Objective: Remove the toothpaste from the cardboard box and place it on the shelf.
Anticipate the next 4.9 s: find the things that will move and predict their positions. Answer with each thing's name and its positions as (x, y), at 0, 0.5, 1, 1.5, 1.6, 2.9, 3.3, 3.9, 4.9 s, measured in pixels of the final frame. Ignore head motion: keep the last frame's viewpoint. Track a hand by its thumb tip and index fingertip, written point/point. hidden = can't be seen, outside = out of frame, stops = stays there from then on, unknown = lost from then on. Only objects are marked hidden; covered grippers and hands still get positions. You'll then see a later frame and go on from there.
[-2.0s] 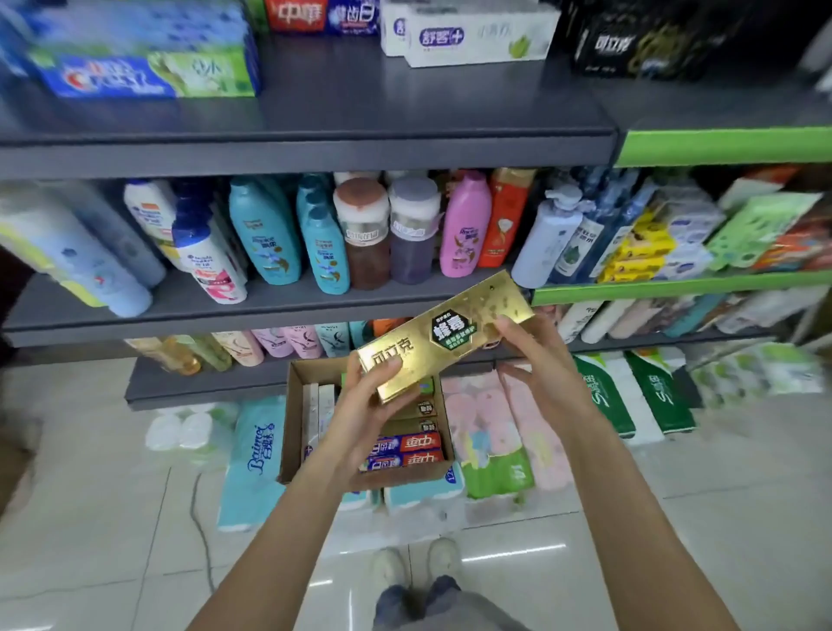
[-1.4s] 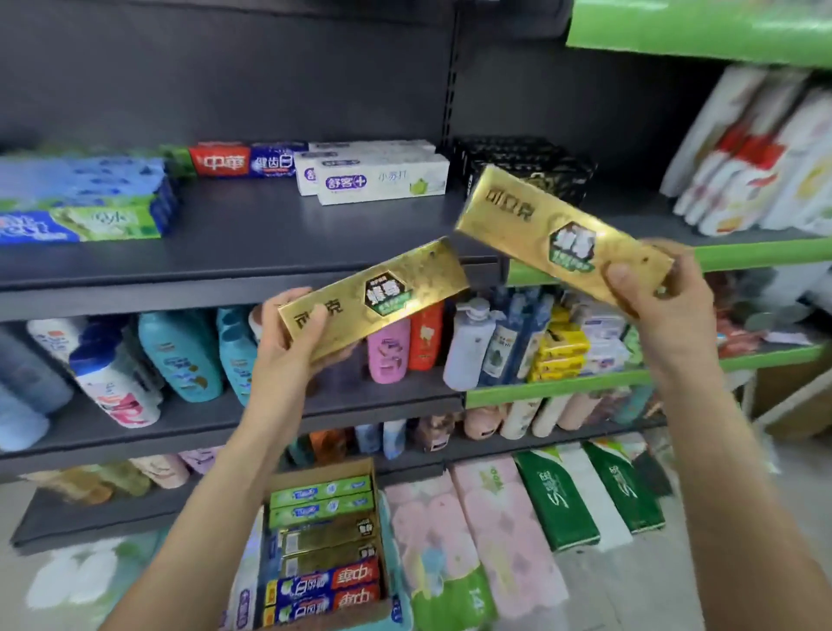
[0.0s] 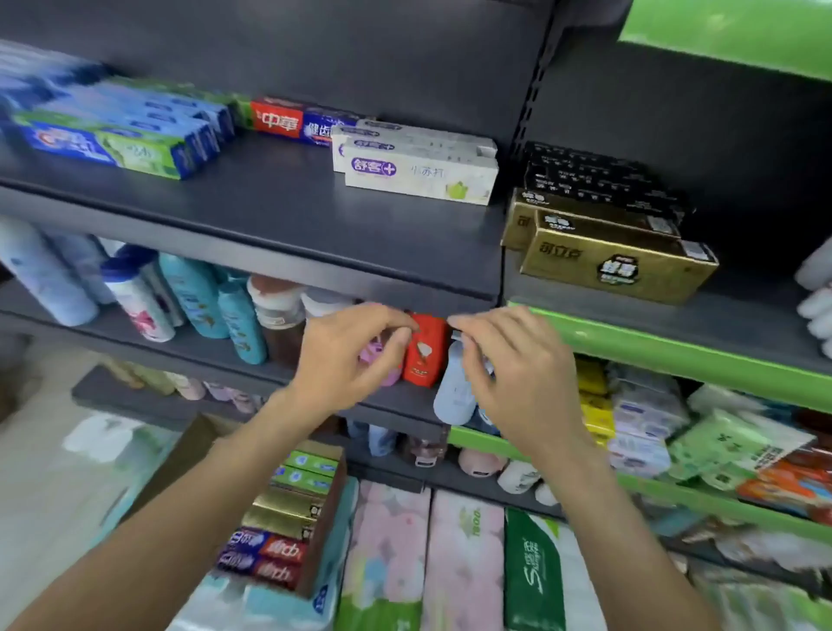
red and blue toothpaste box: (266, 544) (266, 544) (239, 541) (233, 532) (230, 522) (248, 450) (266, 393) (264, 171) (274, 131)
red and blue toothpaste box: (257, 567) (257, 567) (232, 565) (226, 555) (225, 546) (116, 418) (74, 381) (31, 215) (46, 113)
left hand: (405, 320)/(410, 324) (198, 499)/(209, 475) (223, 555)/(227, 524) (205, 565)/(231, 519) (210, 557)/(232, 509) (121, 441)/(154, 441) (71, 409)/(125, 366) (49, 235)/(74, 212) (52, 124)/(76, 107)
right hand: (470, 329)/(459, 320) (257, 517)/(256, 495) (241, 570)/(260, 526) (236, 573)/(240, 510) (232, 571)/(237, 501) (258, 424)/(298, 400) (274, 379)/(324, 354) (280, 152)/(342, 153) (302, 140)/(319, 111)

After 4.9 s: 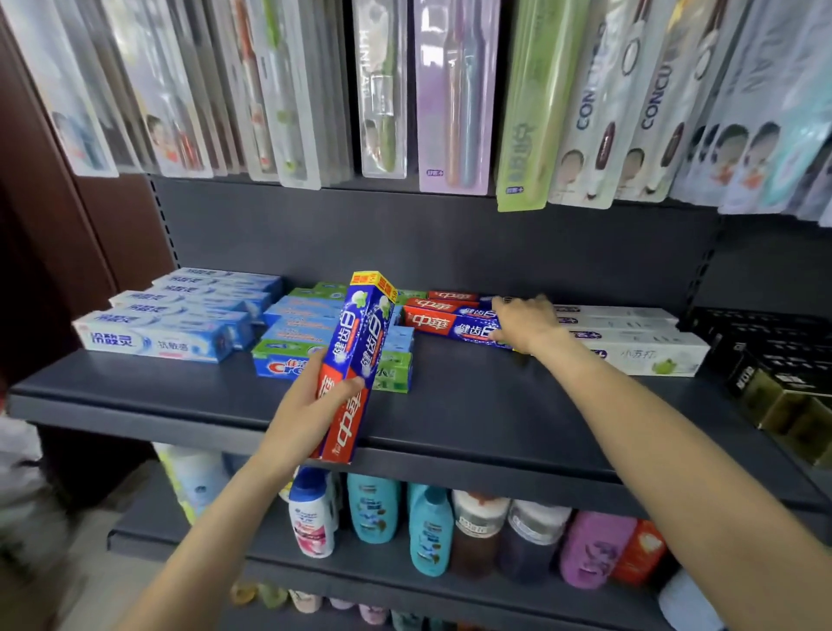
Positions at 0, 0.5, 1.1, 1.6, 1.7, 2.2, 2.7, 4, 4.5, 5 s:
red and blue toothpaste box: (354, 367) (390, 368) (509, 304) (461, 330) (459, 330) (480, 335) stops
left hand: (361, 378)/(345, 345) (399, 378)/(377, 352) (404, 327)/(396, 313) (401, 377)/(394, 340) (410, 376)/(400, 343) outside/(471, 627) outside outside outside outside
right hand: (489, 329)/(498, 300) (493, 315)/(498, 286) (540, 319)/(543, 269) (508, 340)/(501, 308) (510, 341)/(503, 313) (501, 624)/(484, 609) outside outside outside outside

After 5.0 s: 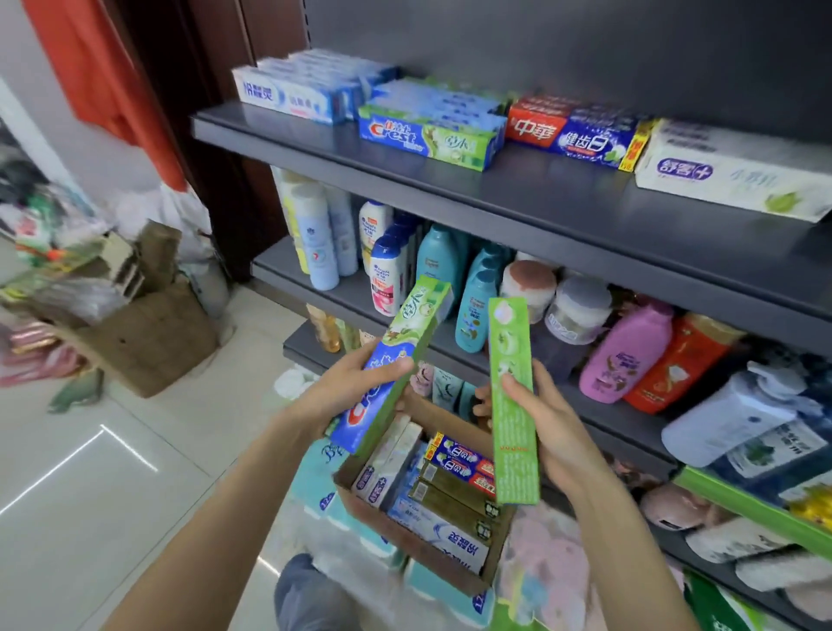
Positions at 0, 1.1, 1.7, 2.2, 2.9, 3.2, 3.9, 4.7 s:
green and blue Crest toothpaste box: (391, 363) (392, 141) (407, 143) stops
green and blue Crest toothpaste box: (514, 399) (458, 132) (453, 99) (409, 166) (393, 159) stops
gold toothpaste box: (460, 490) (460, 490) (460, 490) (460, 490) (460, 490) (460, 490) (432, 458) (463, 457)
gold toothpaste box: (452, 513) (452, 513) (452, 513) (452, 513) (452, 513) (452, 513) (452, 513) (413, 525)
left hand: (417, 360)/(409, 354) (382, 55)/(399, 57) (382, 100)/(390, 55) (353, 140)/(365, 115) (395, 333)/(409, 334) (372, 424)/(373, 399) (377, 428)/(375, 402) (396, 496)/(409, 467)
right hand: (498, 379)/(494, 359) (424, 142)/(440, 85) (405, 61)/(430, 39) (433, 147)/(445, 140) (439, 376)/(438, 367) (441, 471)/(445, 442) (429, 504)/(444, 447) (470, 465)/(466, 442)

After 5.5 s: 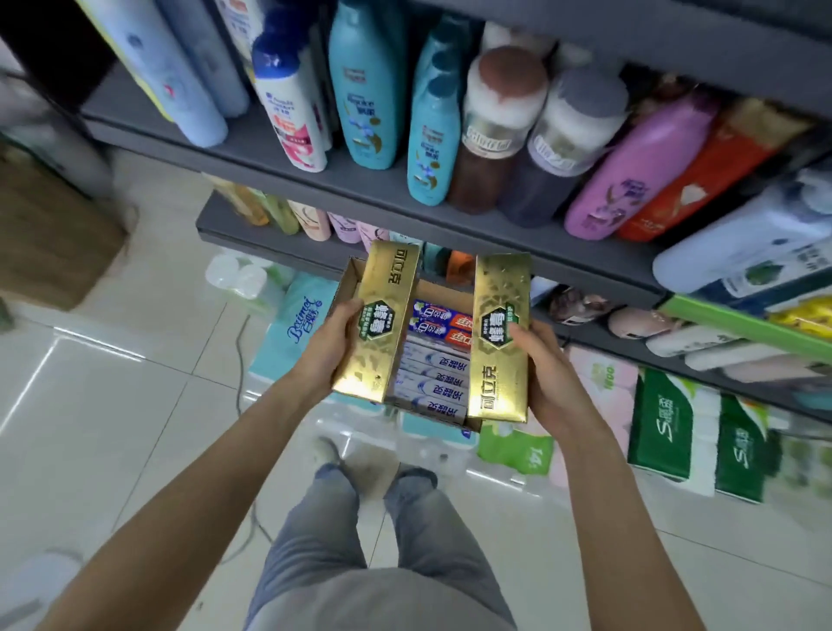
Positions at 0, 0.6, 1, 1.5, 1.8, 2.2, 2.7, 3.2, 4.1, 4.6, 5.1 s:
gold toothpaste box: (501, 338) (540, 358) outside outside outside outside stops
gold toothpaste box: (377, 321) (456, 336) (738, 292) outside outside outside outside outside outside stops
left hand: (363, 303)/(384, 319) (491, 330)/(480, 271) (767, 282)/(767, 199) outside outside outside outside outside (575, 143)/(573, 144) (354, 339)/(361, 310) (393, 347)/(390, 307)
right hand: (505, 326)/(505, 320) (545, 330)/(598, 292) outside outside outside outside outside outside (677, 255)/(641, 241) (421, 344)/(426, 305) (433, 349)/(427, 310)

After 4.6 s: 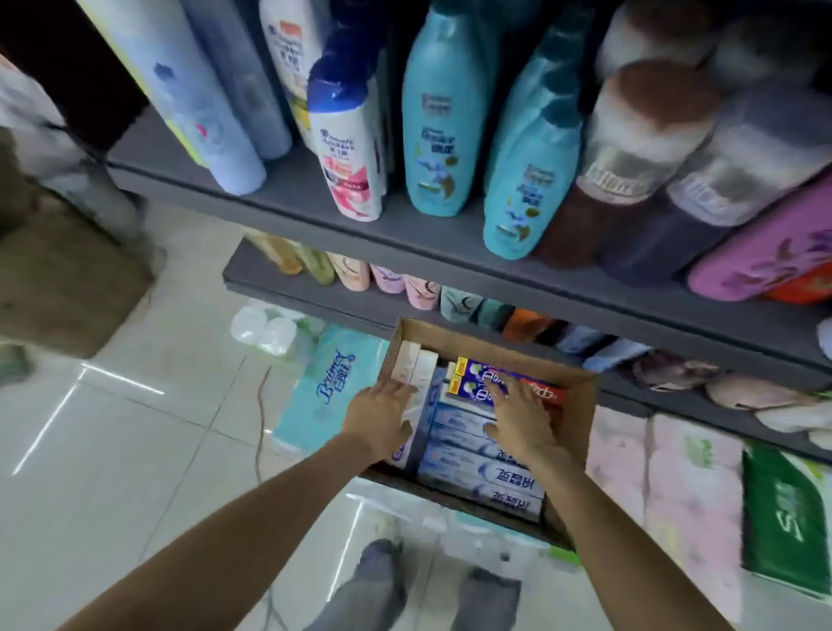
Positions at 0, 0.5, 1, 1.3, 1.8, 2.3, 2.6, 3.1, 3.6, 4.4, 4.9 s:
red and blue toothpaste box: (510, 380) (505, 394) (490, 398) (555, 455) (731, 409) hidden hidden hidden outside outside outside
red and blue toothpaste box: (481, 392) (501, 415) (467, 433) (495, 451) (422, 414) outside outside outside outside outside hidden
left hand: (407, 418)/(413, 381) (446, 421)/(442, 372) (463, 388)/(443, 364) (505, 387)/(502, 384) (460, 327)/(467, 339) unknown
right hand: (483, 420)/(487, 372) (491, 421)/(484, 374) (457, 445)/(496, 380) (541, 472)/(570, 391) outside/(708, 342) unknown

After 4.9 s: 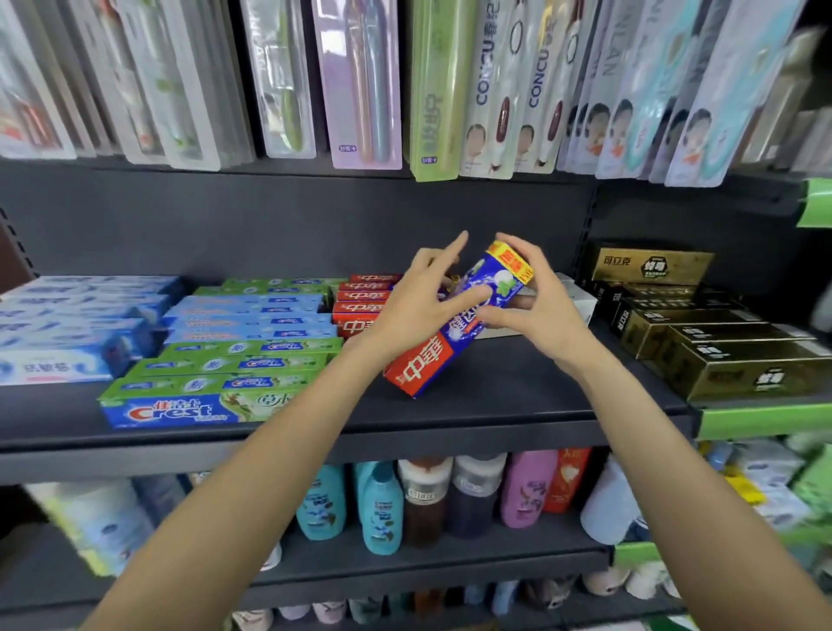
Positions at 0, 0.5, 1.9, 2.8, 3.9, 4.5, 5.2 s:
red and blue toothpaste box: (458, 319) (431, 336) hidden hidden (421, 343) stops
white and light blue toothpaste box: hidden hidden outside outside (354, 629) outside outside
white and light blue toothpaste box: hidden hidden outside outside (465, 596) (196, 353) outside
left hand: (484, 289)/(465, 231) (404, 342)/(406, 312) outside outside (400, 629)/(383, 588) outside outside
right hand: (475, 311)/(496, 236) (474, 360)/(472, 337) outside outside (460, 579)/(465, 547) (214, 306)/(228, 296) outside/(17, 312)

